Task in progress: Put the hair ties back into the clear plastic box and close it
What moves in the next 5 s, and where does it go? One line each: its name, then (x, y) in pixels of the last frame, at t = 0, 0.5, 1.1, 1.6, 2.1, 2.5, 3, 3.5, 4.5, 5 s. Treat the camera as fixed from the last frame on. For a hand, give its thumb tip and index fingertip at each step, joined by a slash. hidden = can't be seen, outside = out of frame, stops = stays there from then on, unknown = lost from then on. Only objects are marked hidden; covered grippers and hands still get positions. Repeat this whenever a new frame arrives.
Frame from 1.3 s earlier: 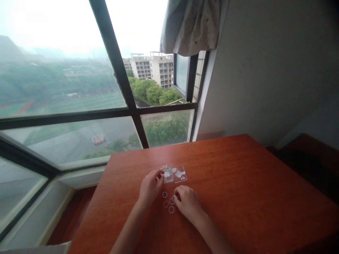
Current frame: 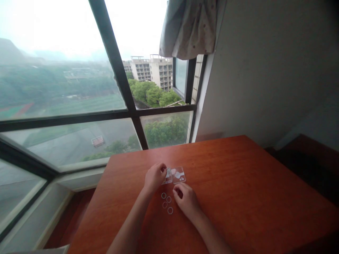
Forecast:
pale lavender hair tie: (164, 195) (164, 195) (166, 195) (172, 185) (163, 175) hidden hidden hidden hidden hidden
pale purple hair tie: (168, 200) (168, 200) (168, 200) (168, 200) (168, 200) (168, 200) (168, 200) (168, 199) (168, 189) (161, 180)
left hand: (165, 170)/(166, 171) (158, 177)/(159, 178) (160, 181)/(162, 180) (171, 188)/(172, 188) (162, 177)/(164, 177) (165, 169)/(166, 170) (164, 171)/(165, 171) (158, 180)/(160, 181) (169, 190)/(171, 191) (165, 181)/(166, 183)
right hand: (177, 191)/(174, 193) (174, 192)/(171, 194) (169, 192)/(168, 193) (176, 186)/(175, 189) (176, 192)/(174, 194) (176, 192)/(174, 195) (176, 192)/(173, 194) (173, 198)/(172, 199) (176, 188)/(174, 191) (175, 194)/(173, 196)

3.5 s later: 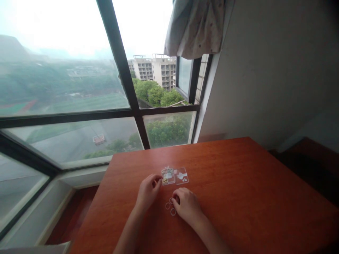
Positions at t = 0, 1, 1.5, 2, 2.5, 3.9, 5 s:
pale purple hair tie: (172, 200) (173, 190) (165, 181) hidden hidden hidden hidden
whitish hair tie: (173, 212) (173, 212) (173, 212) (173, 211) (175, 202) hidden hidden
left hand: (161, 180)/(162, 181) (172, 190)/(174, 191) (167, 181)/(168, 184) (166, 177)/(169, 176) (164, 178)/(166, 178) (165, 206)/(167, 209) (169, 176)/(170, 177)
right hand: (175, 199)/(174, 200) (178, 189)/(176, 191) (177, 195)/(175, 197) (176, 209)/(175, 210) (179, 199)/(177, 201) (181, 184)/(180, 188) (189, 182)/(187, 175)

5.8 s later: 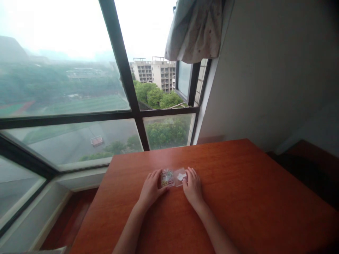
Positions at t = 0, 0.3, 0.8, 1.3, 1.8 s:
right hand: (186, 179)/(185, 170) (175, 183)/(175, 173) (169, 188)/(166, 176) (168, 187)/(165, 177) (171, 185)/(165, 178)

